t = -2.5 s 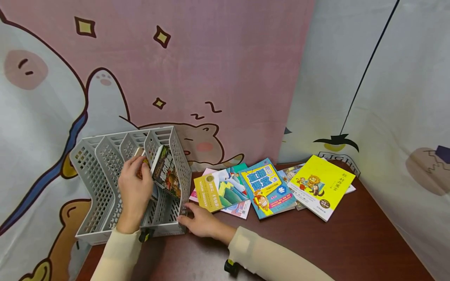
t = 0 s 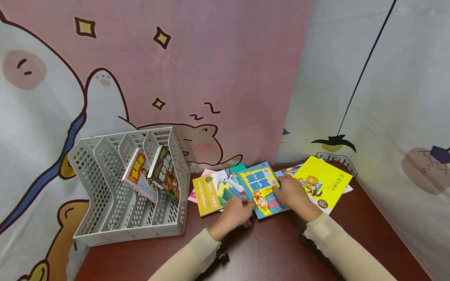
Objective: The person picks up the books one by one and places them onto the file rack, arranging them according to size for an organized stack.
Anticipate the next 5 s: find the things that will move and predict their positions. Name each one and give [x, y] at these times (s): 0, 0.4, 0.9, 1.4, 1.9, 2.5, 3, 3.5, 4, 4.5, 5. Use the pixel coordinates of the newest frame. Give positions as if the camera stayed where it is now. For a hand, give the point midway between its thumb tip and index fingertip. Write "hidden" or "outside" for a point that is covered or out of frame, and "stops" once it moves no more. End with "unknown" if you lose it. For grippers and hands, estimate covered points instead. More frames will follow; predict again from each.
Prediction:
blue book with yellow title panel: [264, 190] [260, 189] [254, 178] [245, 167] [238, 171] [236, 178] [236, 178] [233, 181] [226, 190] [224, 191] [217, 188]
left hand: [257, 208] [262, 197] [256, 188] [242, 180] [234, 185] [232, 191] [232, 191] [226, 179] [217, 164] [221, 167] [215, 167]
right hand: [278, 184] [275, 186] [271, 178] [262, 168] [250, 177] [247, 183] [247, 182] [245, 185] [239, 194] [238, 196] [235, 201]

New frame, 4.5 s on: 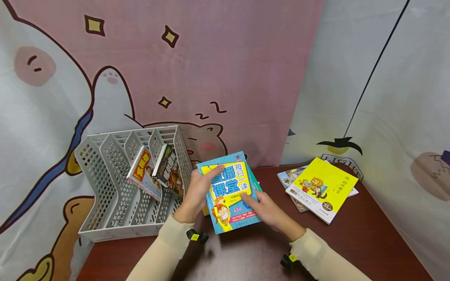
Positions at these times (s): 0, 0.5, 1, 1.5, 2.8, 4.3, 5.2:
blue book with yellow title panel: [229, 191] [222, 188] [203, 182] [178, 184] [133, 192] [115, 168] [109, 160]
left hand: [225, 167] [219, 167] [200, 165] [171, 166] [117, 179] [103, 156] [89, 153]
right hand: [242, 196] [238, 201] [233, 213] [216, 215] [183, 212] stops

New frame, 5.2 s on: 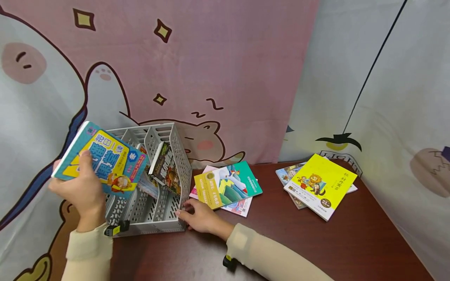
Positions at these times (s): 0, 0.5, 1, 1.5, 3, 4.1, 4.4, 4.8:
blue book with yellow title panel: [103, 158] [104, 158] [118, 157] [134, 162] [145, 171] stops
left hand: [82, 152] [85, 150] [106, 151] [131, 152] [147, 159] [152, 163] [179, 176] [209, 190]
right hand: [181, 211] [181, 211] [181, 211] [181, 211] [181, 211] [185, 215] [195, 215] [219, 208]

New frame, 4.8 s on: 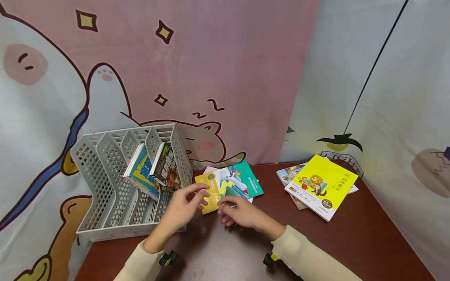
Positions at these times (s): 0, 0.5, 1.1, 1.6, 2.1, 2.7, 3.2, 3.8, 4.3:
yellow book with cartoon lion: [323, 186] [323, 186] [323, 186] [323, 186] [319, 186] [319, 186] [320, 185] [301, 173] [268, 172]
left hand: [210, 191] [243, 205] [289, 210] [312, 213] [322, 216] [322, 213] [314, 204] [280, 175] [242, 168]
right hand: [220, 209] [250, 204] [294, 176] [327, 162] [334, 161] [336, 162] [342, 160] [328, 154] [298, 159]

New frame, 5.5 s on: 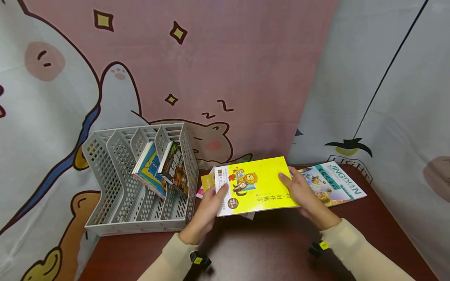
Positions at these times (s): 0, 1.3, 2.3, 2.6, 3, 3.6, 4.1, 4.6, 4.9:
yellow book with cartoon lion: [256, 186] [257, 197] [250, 170] [252, 170] [250, 174] [244, 185] [240, 183] [226, 175] [208, 174]
left hand: [230, 184] [243, 194] [241, 178] [243, 178] [240, 176] [231, 160] [231, 160] [217, 158] [200, 160]
right hand: [282, 172] [282, 166] [265, 174] [266, 174] [265, 177] [262, 187] [260, 187] [251, 195] [244, 201]

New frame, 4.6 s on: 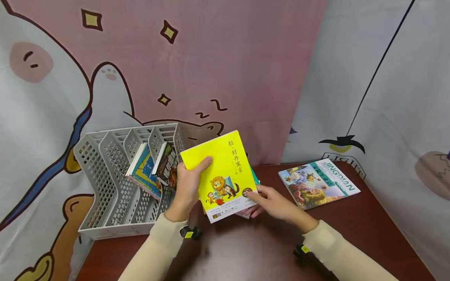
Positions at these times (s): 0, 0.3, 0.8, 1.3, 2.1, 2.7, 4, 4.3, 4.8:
yellow book with cartoon lion: [221, 175] [202, 174] [172, 180] [144, 185] [108, 195] [80, 195] [108, 163] [113, 161] [119, 163]
left hand: [212, 158] [194, 160] [160, 166] [130, 173] [87, 186] [52, 192] [101, 157] [108, 155] [116, 155]
right hand: [247, 195] [239, 200] [215, 206] [196, 209] [183, 206] stops

